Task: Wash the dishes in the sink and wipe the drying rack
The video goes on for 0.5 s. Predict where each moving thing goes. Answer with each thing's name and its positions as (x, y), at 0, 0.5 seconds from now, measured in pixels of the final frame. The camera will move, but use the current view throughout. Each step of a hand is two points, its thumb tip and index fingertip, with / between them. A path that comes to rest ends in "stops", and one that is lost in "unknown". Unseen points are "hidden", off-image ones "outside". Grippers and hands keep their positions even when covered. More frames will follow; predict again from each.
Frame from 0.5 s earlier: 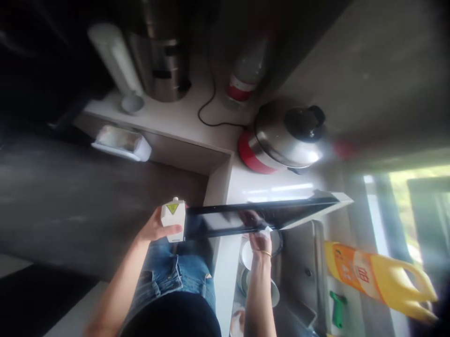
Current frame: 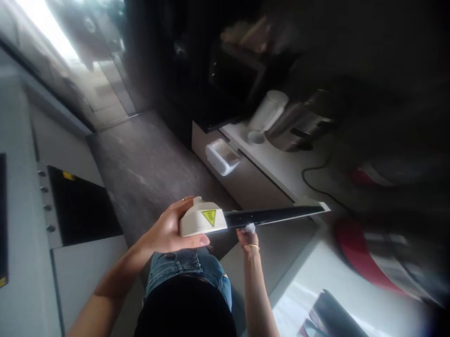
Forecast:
black electric griddle with white ends: (250, 217) (131, 171)
left hand: (210, 238)/(211, 216) (145, 177)/(140, 168)

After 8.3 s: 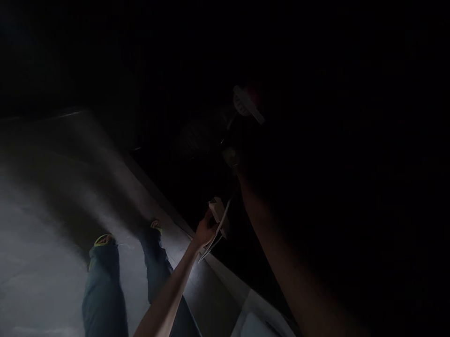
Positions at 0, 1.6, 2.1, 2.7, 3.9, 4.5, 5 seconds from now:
left hand: (220, 223)/(219, 209) outside unknown

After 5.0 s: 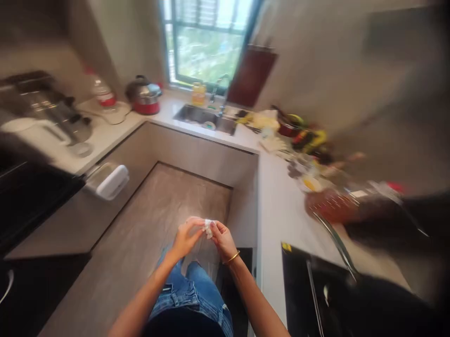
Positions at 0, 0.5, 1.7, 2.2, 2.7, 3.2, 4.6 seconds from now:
crumpled white wipe: (209, 227) (94, 169) hidden hidden hidden hidden hidden
small white rectangular tray: hidden hidden (189, 127) (189, 127) (189, 127) (187, 130) (200, 105)
left hand: (202, 229)/(205, 226) (97, 173)/(96, 170) (217, 111)/(217, 113) (213, 110)/(214, 113) (190, 121)/(190, 124) (186, 125)/(186, 127) (201, 99)/(200, 99)
right hand: (209, 224)/(205, 229) (151, 176)/(150, 178) (225, 117)/(225, 117) unknown

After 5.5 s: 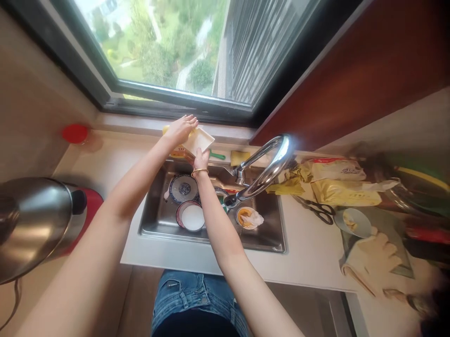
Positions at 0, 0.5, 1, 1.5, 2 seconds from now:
small white rectangular tray: (185, 193) (184, 197) (188, 202) (193, 210) (196, 210)
left hand: (190, 132)/(199, 123) (188, 213)/(191, 197) (197, 217)/(196, 201) (192, 219)/(196, 207) (193, 212)/(198, 202)

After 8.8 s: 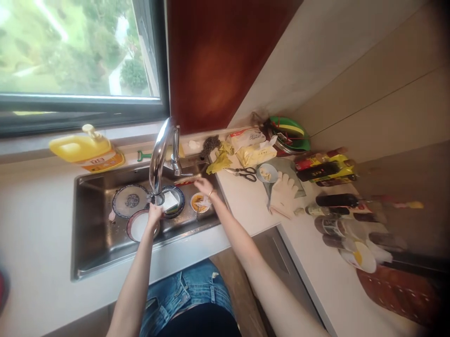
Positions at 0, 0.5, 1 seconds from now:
small white rectangular tray: hidden (149, 199) (132, 217)

